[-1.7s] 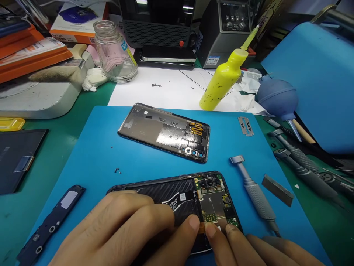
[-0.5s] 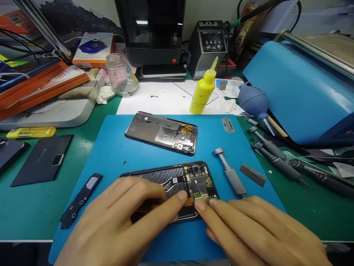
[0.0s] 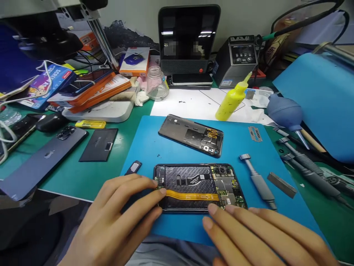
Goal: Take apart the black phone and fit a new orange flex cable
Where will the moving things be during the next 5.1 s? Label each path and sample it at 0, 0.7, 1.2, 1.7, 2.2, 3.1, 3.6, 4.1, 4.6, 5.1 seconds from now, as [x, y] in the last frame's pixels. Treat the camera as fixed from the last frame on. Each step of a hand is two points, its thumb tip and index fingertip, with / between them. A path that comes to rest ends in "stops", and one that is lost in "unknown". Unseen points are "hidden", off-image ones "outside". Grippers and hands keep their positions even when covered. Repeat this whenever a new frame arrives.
opened black phone: [198, 188] [191, 187] [188, 186] [187, 187] [192, 188] [189, 189] [187, 188] [187, 188] [185, 188] [183, 189]
orange flex cable: [191, 197] [184, 195] [180, 195] [180, 195] [189, 198] [188, 196] [185, 195] stops
gray precision screwdriver with silver cap: [261, 185] [261, 185] [261, 185] [261, 185] [261, 185] [195, 161] [191, 162] [190, 161] [185, 162] [180, 162]
left hand: [146, 199]/[160, 190] [151, 199]/[161, 187] [154, 193]/[168, 186] [159, 192]/[169, 191] [158, 193]/[169, 193] [161, 192]/[168, 191] stops
right hand: [199, 238]/[199, 203] [217, 202]/[202, 191] [205, 194]/[194, 191] [202, 192]/[193, 193] [277, 175]/[270, 170] [190, 143]/[194, 127] [186, 142]/[186, 131] [183, 141]/[184, 131] [180, 142]/[178, 133] [174, 143]/[169, 135]

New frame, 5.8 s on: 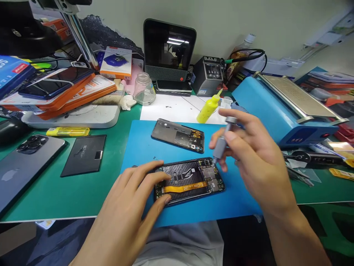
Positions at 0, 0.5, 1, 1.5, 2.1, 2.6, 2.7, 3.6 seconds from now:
gray precision screwdriver with silver cap: [221, 146] [233, 164] [225, 158] [209, 159] [202, 159] [198, 159] [198, 159] [193, 159]
left hand: [162, 192]/[169, 178] [171, 201]/[175, 184] [173, 195]/[176, 189] [175, 191]/[177, 188] stops
right hand: [221, 130]/[215, 115] [245, 152]/[239, 136] [228, 146]/[222, 129] [209, 143]/[198, 130] [199, 144]/[188, 134] [195, 142]/[184, 135] [195, 143]/[184, 135] [189, 145]/[176, 138]

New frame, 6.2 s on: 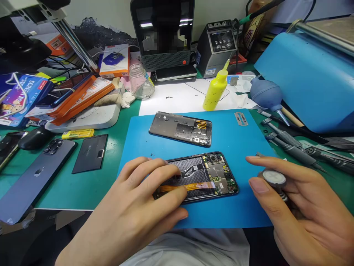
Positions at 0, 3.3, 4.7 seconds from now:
opened black phone: [192, 179] [195, 176] [175, 176]
orange flex cable: [191, 187] [204, 183] [176, 182]
gray precision screwdriver with silver cap: [280, 190] [246, 196] hidden
left hand: [179, 197]/[187, 190] [182, 189]/[203, 185] [159, 169]/[181, 171]
right hand: [247, 182]/[258, 159] [227, 186]/[209, 178] unknown

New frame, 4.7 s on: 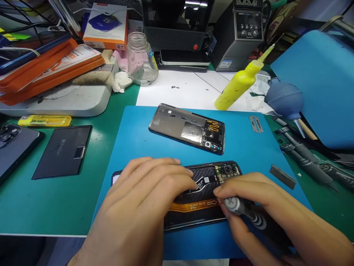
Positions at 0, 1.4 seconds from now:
opened black phone: [188, 197] [196, 190]
orange flex cable: [189, 207] [211, 213]
left hand: [166, 184]/[194, 189] [209, 211]/[204, 195]

